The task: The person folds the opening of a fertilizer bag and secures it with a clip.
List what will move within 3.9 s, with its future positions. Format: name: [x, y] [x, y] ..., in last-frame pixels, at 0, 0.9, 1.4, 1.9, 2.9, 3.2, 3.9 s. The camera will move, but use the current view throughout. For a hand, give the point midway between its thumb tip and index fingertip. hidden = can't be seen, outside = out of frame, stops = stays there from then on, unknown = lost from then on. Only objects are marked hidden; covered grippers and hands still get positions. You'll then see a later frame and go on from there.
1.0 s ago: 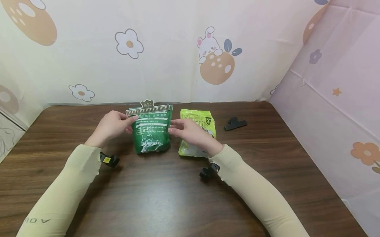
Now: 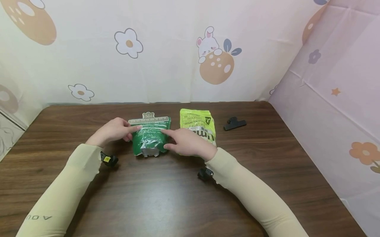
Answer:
dark green bag with piano-key clip: [150, 136] [150, 135] [158, 133] stops
left hand: [141, 132] [139, 130] [143, 123] [167, 118] [190, 117] [189, 116] [187, 111]
right hand: [167, 139] [171, 134] [183, 119] [202, 116] [220, 117] [219, 120] [218, 120]

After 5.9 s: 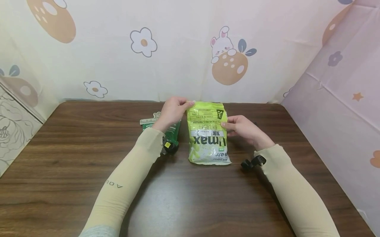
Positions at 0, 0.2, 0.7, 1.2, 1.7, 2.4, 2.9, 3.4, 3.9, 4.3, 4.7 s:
lime green and white fertilizer bag: [208, 133] [208, 132] [208, 128] [209, 127] [210, 124] [209, 123] [209, 124] [213, 126] stops
left hand: [200, 103] [200, 102] [202, 99] [204, 98] [207, 100] [207, 101] [208, 106] [222, 108] [228, 108] [224, 105] [222, 106]
right hand: [226, 125] [226, 124] [227, 119] [229, 118] [232, 116] [231, 115] [229, 118] [230, 118] [231, 116] [233, 115] [234, 117]

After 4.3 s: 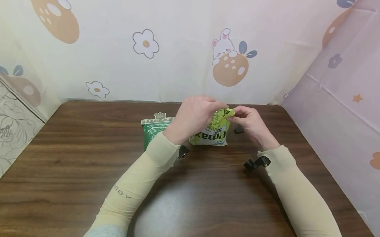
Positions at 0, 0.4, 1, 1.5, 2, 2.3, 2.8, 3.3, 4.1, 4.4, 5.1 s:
left hand: [225, 106] [223, 106] [224, 108] [224, 113] [225, 114] [231, 116] [225, 112] stops
right hand: [234, 116] [235, 118] [236, 121] [234, 114] [229, 116] [228, 116] [228, 114] [227, 116] [226, 114] [226, 113] [228, 116]

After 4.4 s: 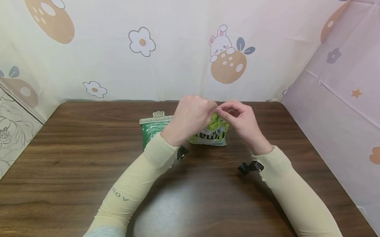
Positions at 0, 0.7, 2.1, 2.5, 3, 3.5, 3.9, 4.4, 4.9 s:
right hand: [224, 111] [226, 113] [231, 119] [233, 120] [234, 120] [235, 121] [235, 120] [238, 116] [247, 116]

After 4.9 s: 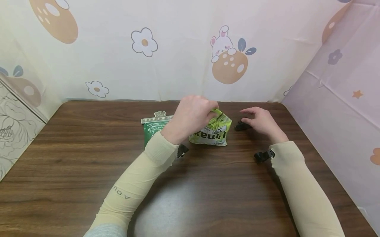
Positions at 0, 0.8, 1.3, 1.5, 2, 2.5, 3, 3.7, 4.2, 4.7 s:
black bag clip: [242, 126] [243, 126] [240, 125] [240, 124] [240, 120] [234, 111] [233, 111] [231, 112] [227, 114] [226, 114]
right hand: [248, 116] [253, 123] [250, 123] [250, 122] [248, 120] [244, 112] [246, 111] [242, 112] [239, 113] [236, 113]

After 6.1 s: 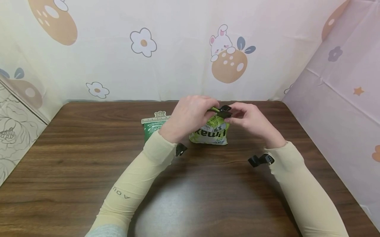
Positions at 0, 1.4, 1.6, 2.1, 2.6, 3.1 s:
black bag clip: [223, 112] [220, 107] [220, 107] [218, 109] [216, 112] [215, 114]
left hand: [223, 111] [199, 98] [199, 98] [198, 101] [196, 104] [197, 109]

